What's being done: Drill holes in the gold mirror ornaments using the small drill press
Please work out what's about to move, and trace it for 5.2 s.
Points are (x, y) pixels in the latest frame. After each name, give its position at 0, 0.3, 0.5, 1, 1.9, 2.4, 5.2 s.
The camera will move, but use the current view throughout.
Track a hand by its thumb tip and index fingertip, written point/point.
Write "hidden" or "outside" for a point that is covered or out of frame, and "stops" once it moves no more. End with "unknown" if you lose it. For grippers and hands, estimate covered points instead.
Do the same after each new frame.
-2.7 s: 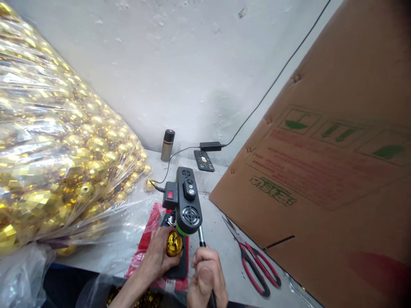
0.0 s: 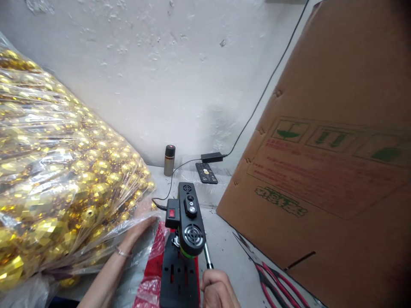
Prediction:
gold mirror ball ornament: hidden (151, 242) (166, 258) (178, 275) (181, 269) (181, 268) hidden
drill press lever with black grip: hidden (212, 267) (215, 272) (214, 275) (211, 277) (210, 277) (210, 272)

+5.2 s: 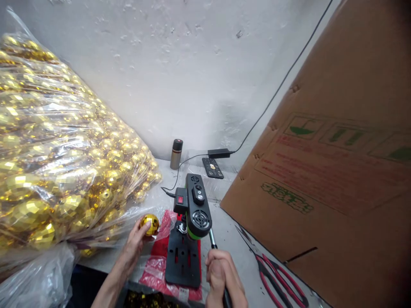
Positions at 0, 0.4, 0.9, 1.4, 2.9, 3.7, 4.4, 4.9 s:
gold mirror ball ornament: (150, 225) (175, 247) (180, 255) (185, 250) (185, 251) (184, 251) hidden hidden
drill press lever with black grip: (215, 252) (220, 251) (218, 254) (219, 253) (214, 257) (210, 260) hidden hidden
left hand: (151, 219)/(152, 217) (179, 249)/(174, 236) (183, 263)/(183, 243) (190, 258)/(187, 242) (189, 257)/(186, 244) (189, 256)/(185, 245) unknown
right hand: (217, 257)/(206, 275) (218, 251)/(209, 269) (217, 255)/(208, 273) (219, 257)/(209, 278) (216, 272)/(203, 283) (210, 275)/(197, 282) unknown

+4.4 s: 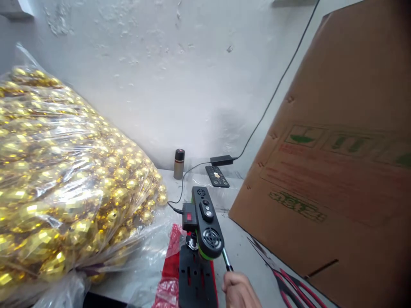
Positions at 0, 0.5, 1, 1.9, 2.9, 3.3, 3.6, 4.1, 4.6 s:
gold mirror ball ornament: hidden hidden (157, 235) (191, 270) (198, 273) stops

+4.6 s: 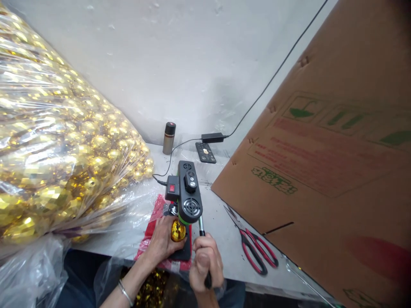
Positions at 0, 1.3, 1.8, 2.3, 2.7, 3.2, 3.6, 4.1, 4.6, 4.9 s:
gold mirror ball ornament: hidden hidden hidden (150, 224) (160, 229) (165, 223) (172, 228) (176, 235) stops
drill press lever with black grip: (203, 240) hidden hidden (206, 234) (212, 232) (211, 234) (210, 235) (210, 236) (209, 236) (206, 237)

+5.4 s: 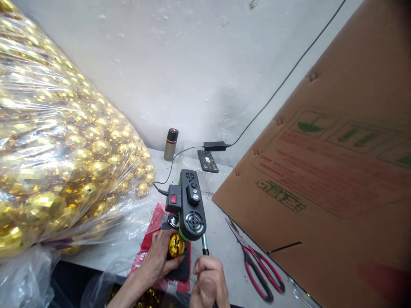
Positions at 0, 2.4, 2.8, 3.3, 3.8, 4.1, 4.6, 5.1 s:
gold mirror ball ornament: hidden (143, 199) (161, 233) (173, 244) stops
drill press lever with black grip: (206, 257) hidden (215, 254) (214, 257) (214, 258) (213, 257) (206, 256) (207, 257)
left hand: (178, 257)/(178, 237) (151, 193)/(151, 196) (163, 233)/(158, 223) (175, 252)/(171, 233) (175, 254)/(172, 235) stops

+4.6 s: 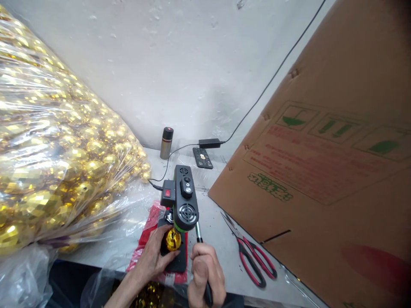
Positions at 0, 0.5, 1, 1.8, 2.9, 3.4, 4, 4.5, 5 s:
gold mirror ball ornament: hidden hidden hidden hidden hidden hidden (149, 227) (162, 233) (171, 238)
left hand: (174, 249)/(172, 229) (174, 251)/(172, 230) (175, 250)/(173, 230) (176, 251)/(173, 229) (125, 215)/(131, 210) unknown

